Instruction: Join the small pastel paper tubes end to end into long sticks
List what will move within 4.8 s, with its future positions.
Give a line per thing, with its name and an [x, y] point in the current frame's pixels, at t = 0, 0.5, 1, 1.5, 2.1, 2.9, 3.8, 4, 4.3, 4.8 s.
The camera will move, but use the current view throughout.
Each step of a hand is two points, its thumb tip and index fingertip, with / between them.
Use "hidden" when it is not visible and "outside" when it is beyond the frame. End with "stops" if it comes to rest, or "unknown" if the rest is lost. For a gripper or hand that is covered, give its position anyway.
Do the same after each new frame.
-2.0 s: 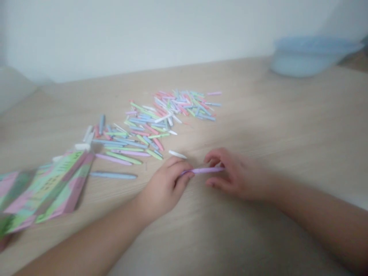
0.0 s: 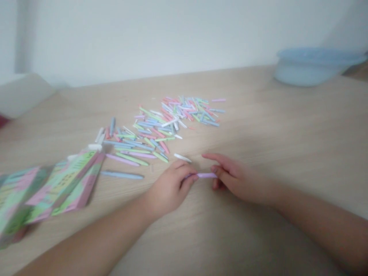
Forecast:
long purple stick: [204, 176] [202, 172] [203, 173] [202, 180] [203, 179] [206, 167] [122, 164] [125, 169] [125, 169] [122, 171]
left hand: [196, 175]/[198, 178] [195, 173]/[196, 177] [195, 174]/[196, 177] [199, 182]/[197, 185] [200, 181]/[198, 183] [198, 179]/[204, 172] unknown
right hand: [213, 166]/[202, 157] [217, 175]/[212, 174] [211, 173]/[212, 176] [208, 183]/[211, 186] [210, 185]/[209, 187] [210, 171]/[210, 172] [128, 166]/[133, 166] [138, 156]/[143, 158] [157, 146]/[160, 149] [140, 165]/[143, 166]

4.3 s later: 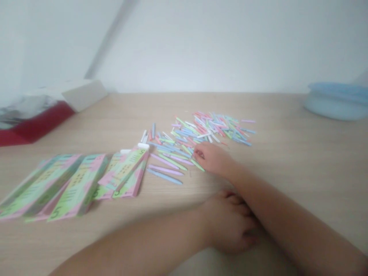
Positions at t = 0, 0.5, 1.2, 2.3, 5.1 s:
long purple stick: [166, 170] [164, 171] [195, 160] [185, 173] [168, 166]
right hand: [195, 154]/[195, 157] [179, 169]/[181, 170] [188, 151]/[188, 151] [181, 169]/[182, 168] [224, 130]/[218, 137]

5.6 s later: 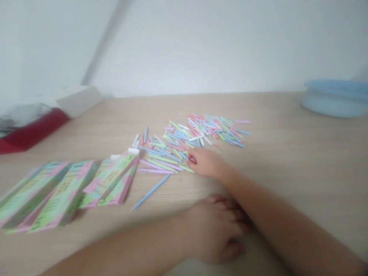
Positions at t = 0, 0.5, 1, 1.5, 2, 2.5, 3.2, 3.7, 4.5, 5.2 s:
small thin blue piece: hidden hidden hidden hidden hidden hidden [214, 178] [220, 186] [235, 210] [248, 233]
left hand: [248, 254]/[254, 229] [248, 253]/[255, 229] [249, 253]/[255, 229] [248, 252]/[253, 230] [248, 253]/[249, 231] [249, 252]/[254, 229] [216, 180]/[211, 185] [221, 187]/[220, 205] [243, 245]/[232, 239] [246, 243]/[232, 237]
right hand: [189, 161]/[190, 161] [193, 164]/[191, 166] [190, 165]/[191, 169] [185, 161]/[183, 164] [183, 162]/[178, 163] [187, 158]/[198, 164] [204, 157]/[216, 173] [203, 144]/[198, 147] [175, 151]/[170, 147] [192, 152]/[185, 151]

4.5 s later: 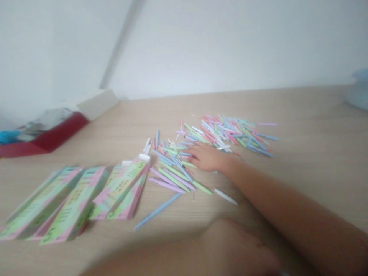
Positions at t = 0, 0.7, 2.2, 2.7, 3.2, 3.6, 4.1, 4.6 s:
small thin blue piece: [265, 242] [285, 275] outside outside [285, 275] [284, 270] [282, 264] [277, 254]
right hand: [188, 158]/[182, 152] [206, 160]/[199, 157] [202, 161]/[201, 161] [202, 157]/[199, 157] [201, 150]/[198, 152] [194, 156]/[196, 159] [199, 153]/[199, 150] [203, 156]/[199, 156]

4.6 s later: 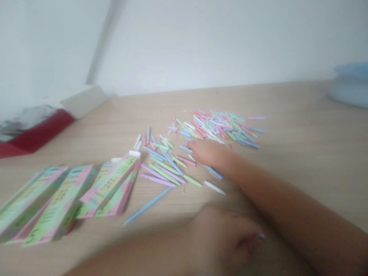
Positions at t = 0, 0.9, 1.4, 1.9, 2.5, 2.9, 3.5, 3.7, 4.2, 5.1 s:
small thin blue piece: [260, 237] [248, 219] [237, 209] [238, 210] [243, 209] [250, 219] [250, 223] [250, 224] [253, 228] [260, 248]
short tapered blue tube: hidden hidden [252, 209] [261, 198] [269, 213] stops
left hand: [258, 249]/[266, 250] [252, 228]/[250, 226] [240, 214]/[242, 216] [239, 215]/[242, 213] [240, 214]/[248, 211] [241, 219]/[244, 224] [241, 222]/[249, 226] [242, 224]/[251, 227] [243, 227]/[254, 231] [249, 244]/[255, 249]
right hand: [195, 151]/[191, 151] [201, 144]/[201, 146] [252, 204]/[247, 203] [259, 196]/[236, 177] [266, 217]/[245, 195] [258, 226]/[241, 188] [256, 237]/[235, 196] [257, 237]/[235, 196] [259, 239]/[235, 198] [272, 267]/[239, 234]

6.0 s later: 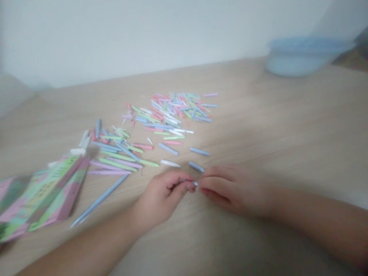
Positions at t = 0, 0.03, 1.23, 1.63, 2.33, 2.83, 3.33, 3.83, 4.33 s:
small thin blue piece: [195, 184] [195, 185] [181, 171] [178, 169] [181, 179] hidden hidden hidden hidden
short tapered blue tube: [198, 167] [198, 167] [197, 175] [197, 170] [192, 177] [203, 171] [208, 177] [208, 172] [209, 168]
left hand: [191, 183]/[194, 189] [192, 184]/[195, 190] [184, 172]/[186, 172] [181, 169]/[183, 169] [188, 182]/[193, 162] [191, 187]/[193, 170] [191, 186]/[192, 172] [194, 186]/[193, 172] [194, 188]/[193, 174]
right hand: [206, 193]/[200, 190] [206, 192]/[200, 191] [203, 175]/[199, 176] [203, 174]/[201, 174] [200, 179]/[194, 181] [202, 178]/[200, 173] [211, 183]/[204, 177] [213, 176]/[209, 165] [214, 163]/[219, 152]

